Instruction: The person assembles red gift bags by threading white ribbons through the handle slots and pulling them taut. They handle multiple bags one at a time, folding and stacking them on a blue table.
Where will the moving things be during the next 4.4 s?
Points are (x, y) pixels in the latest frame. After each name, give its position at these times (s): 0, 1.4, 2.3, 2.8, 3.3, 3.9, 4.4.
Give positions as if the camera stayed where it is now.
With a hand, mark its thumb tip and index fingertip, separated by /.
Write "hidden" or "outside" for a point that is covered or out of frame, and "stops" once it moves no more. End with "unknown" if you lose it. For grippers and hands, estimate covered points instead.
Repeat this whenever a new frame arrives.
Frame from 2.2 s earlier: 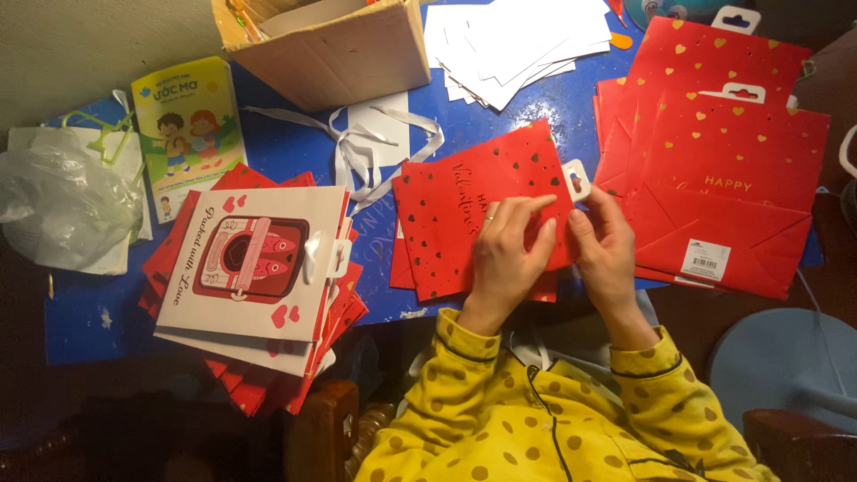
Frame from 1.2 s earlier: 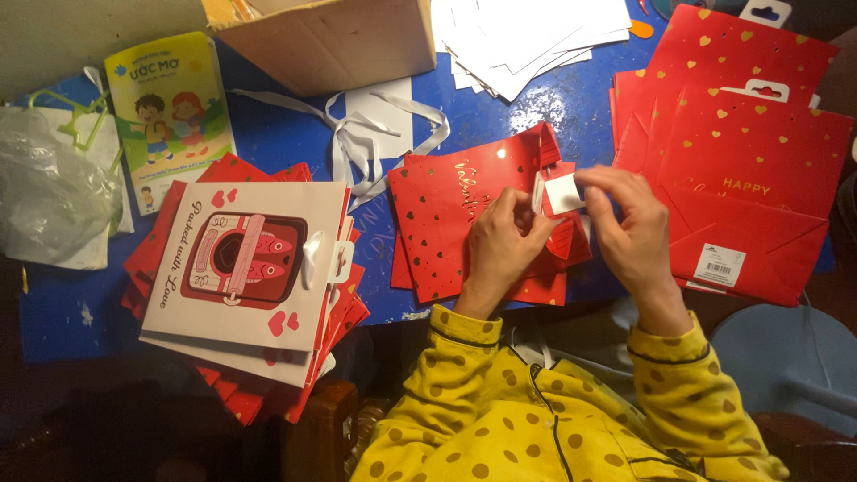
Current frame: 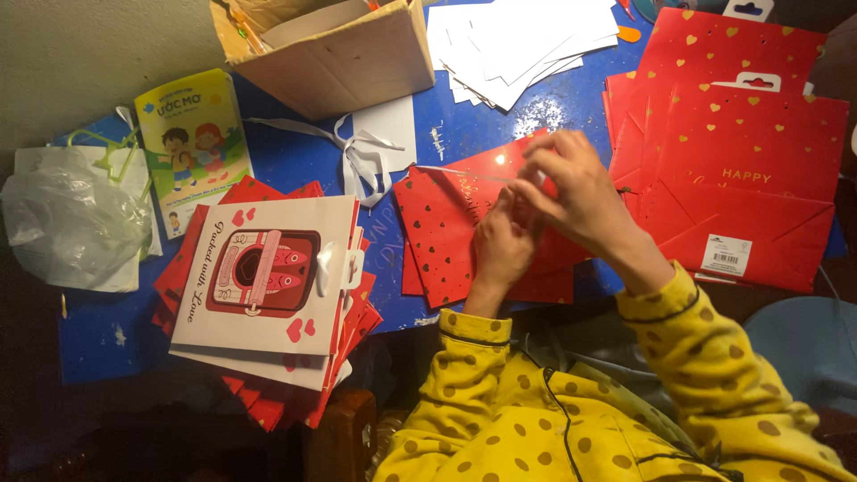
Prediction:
white ribbon: (462, 174) (583, 196) (682, 252) (602, 279) (605, 289) stops
left hand: (544, 208)/(527, 189) (470, 191)/(472, 186) (595, 220)/(558, 168) (542, 215)/(528, 183) (533, 215)/(525, 217) (527, 229)/(520, 226) (525, 232)/(527, 220)
right hand: (514, 184)/(530, 175) (708, 193)/(700, 195) (795, 288)/(800, 277) (586, 188)/(584, 176) (547, 208)/(547, 202) (539, 225)/(539, 218) (539, 233)/(539, 226)

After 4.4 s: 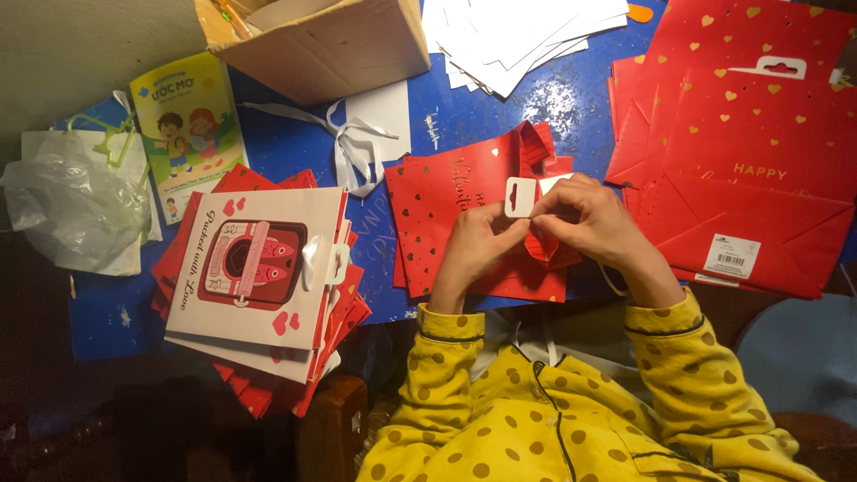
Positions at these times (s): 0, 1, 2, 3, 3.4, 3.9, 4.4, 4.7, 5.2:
white ribbon: (611, 283) (524, 211) (505, 195) (501, 188) (503, 182) (504, 183) (501, 190) (490, 187) (492, 176)
left hand: (526, 222)/(530, 210) (501, 196)/(503, 199) (533, 222)/(526, 202) (517, 201)/(520, 201) (536, 212)/(531, 200) (532, 208)/(528, 205) (528, 209)/(527, 208) (519, 200)/(524, 201) (524, 205)/(523, 202)
right hand: (541, 223)/(541, 217) (548, 219)/(548, 215) (552, 213)/(549, 209) stops

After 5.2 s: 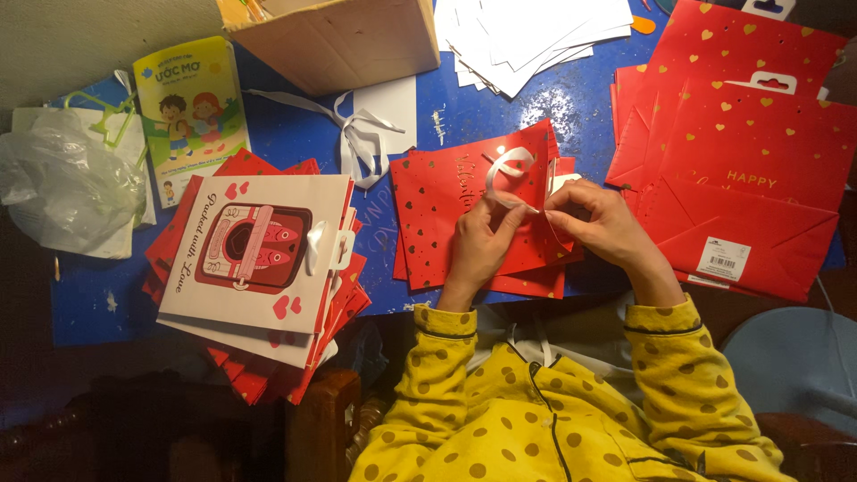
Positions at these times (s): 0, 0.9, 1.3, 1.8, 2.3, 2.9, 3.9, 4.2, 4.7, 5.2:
white ribbon: (493, 177) (469, 167) (465, 166) (465, 168) (465, 177) (485, 184) (505, 209) (507, 210) (504, 219) (516, 223)
left hand: (522, 208)/(521, 205) (492, 193)/(495, 189) (490, 195)/(494, 189) (492, 198)/(496, 193) (486, 198)/(494, 199) (488, 191)/(488, 186) (500, 207)/(508, 180) (501, 198)/(515, 183) (513, 161)/(513, 168) (520, 172)/(514, 185)
right hand: (550, 217)/(550, 215) (552, 216)/(550, 212) (553, 219)/(552, 211) (554, 214)/(554, 214) (549, 217)/(551, 212) (552, 212)/(542, 199) (545, 195)/(546, 179) (547, 193)/(550, 167) (550, 202)/(557, 146) (549, 200)/(546, 154)

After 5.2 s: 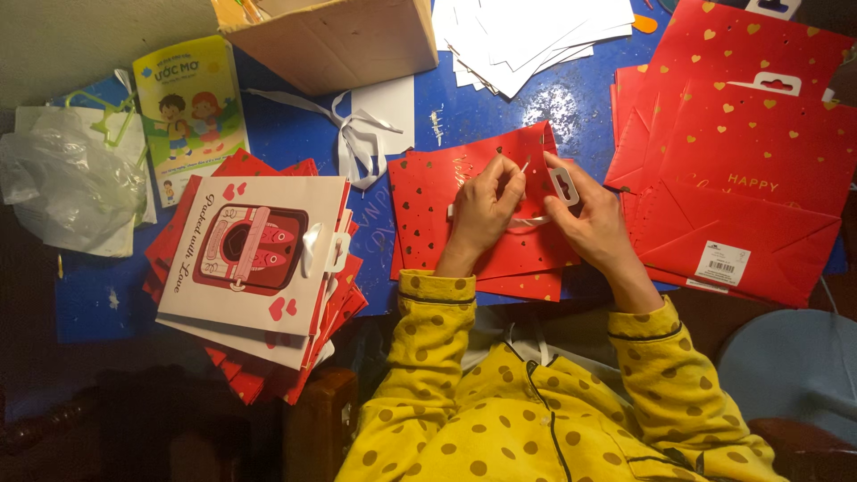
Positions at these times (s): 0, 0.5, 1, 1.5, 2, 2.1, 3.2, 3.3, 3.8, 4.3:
left hand: (520, 171)/(515, 184) (524, 176)/(518, 186) (532, 179)/(520, 188) (536, 177)/(525, 178) (537, 177)/(526, 178) (537, 178)/(528, 178) (531, 181)/(532, 169) (529, 182)/(531, 168) (531, 184)/(533, 170) (512, 183)/(514, 164)
right hand: (549, 200)/(547, 154) (553, 202)/(549, 156) (550, 207)/(545, 162) (579, 187)/(551, 167) (544, 179)/(546, 167) (548, 176)/(550, 168) (559, 174)/(561, 164) (564, 168)/(568, 161) (559, 173)/(558, 166) (563, 171)/(572, 165)

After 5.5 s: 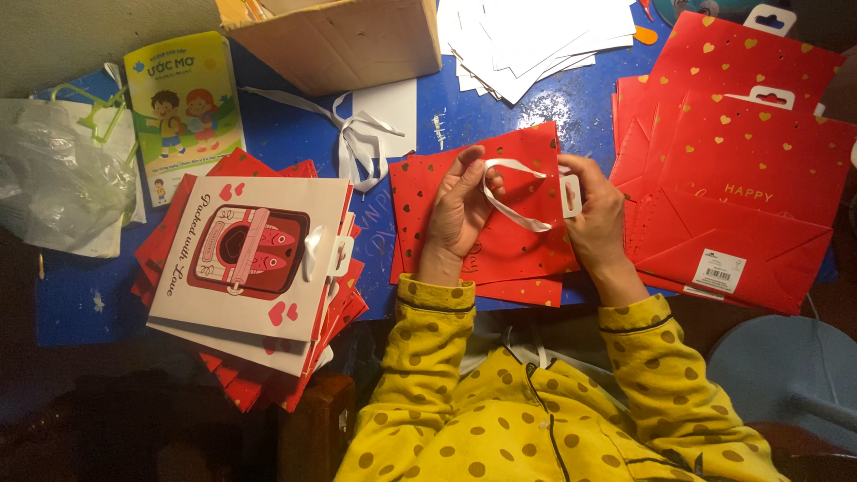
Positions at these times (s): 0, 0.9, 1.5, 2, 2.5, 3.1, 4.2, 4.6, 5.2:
white ribbon: (489, 191) (500, 199) (508, 198) (506, 195) (507, 195) (524, 197) (532, 197) (544, 194) (570, 173)
left hand: (478, 161)/(484, 147) (496, 168)/(502, 157) (509, 176)/(510, 157) (499, 177)/(501, 153) (499, 175)/(501, 153) (507, 179)/(509, 157) (518, 182)/(520, 162) (535, 185)/(535, 166) (574, 227)/(542, 158)
right hand: (556, 181)/(560, 164) (558, 177)/(567, 169) (556, 179)/(565, 169) (562, 182)/(564, 169) (553, 183)/(557, 171) (575, 167)/(574, 165) (576, 167)/(577, 169) (595, 163)/(593, 163) (585, 176)/(583, 170)

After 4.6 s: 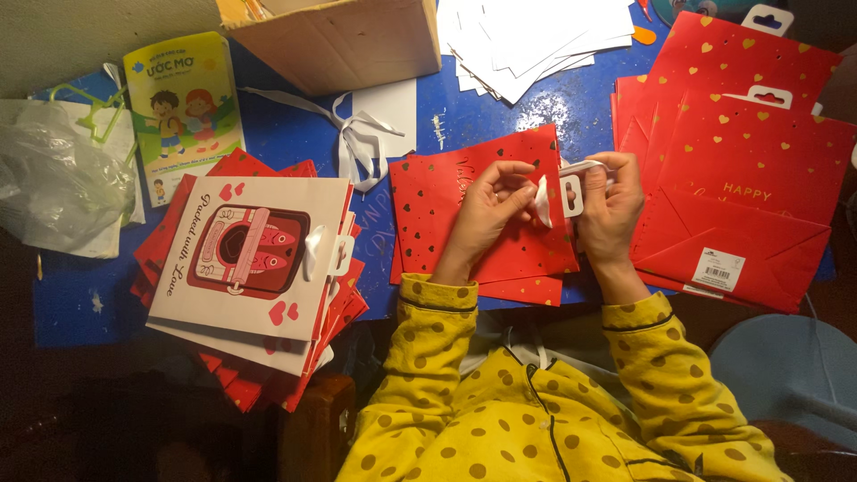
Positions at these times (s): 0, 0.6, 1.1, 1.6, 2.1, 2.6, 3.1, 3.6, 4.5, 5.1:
red Valentine's gift bag with hearts: (482, 208) (481, 211) (474, 207) (468, 202) (521, 234) (540, 248) (535, 249) (533, 240) (576, 171) (300, 205)
white ribbon: (544, 194) (569, 173) (550, 173) (534, 176) (530, 211) (526, 250) (549, 229) (536, 218) (629, 249) (368, 202)
left hand: (534, 185)/(534, 166) (574, 227)/(541, 158) (531, 194)/(523, 153) (510, 222)/(505, 177) (532, 264)/(549, 222) (517, 269)/(539, 222) (515, 255)/(527, 205) (506, 253)/(520, 210) (546, 322)/(531, 314) (455, 293)/(449, 292)
right hand: (594, 163)/(591, 163) (584, 176)/(582, 170) (568, 192)/(551, 178) (576, 176)/(547, 151) (537, 253)/(536, 244) (538, 297)/(524, 267) (554, 311)/(556, 261) (636, 260)/(704, 184) (654, 243)/(707, 167) (392, 205)/(390, 145)

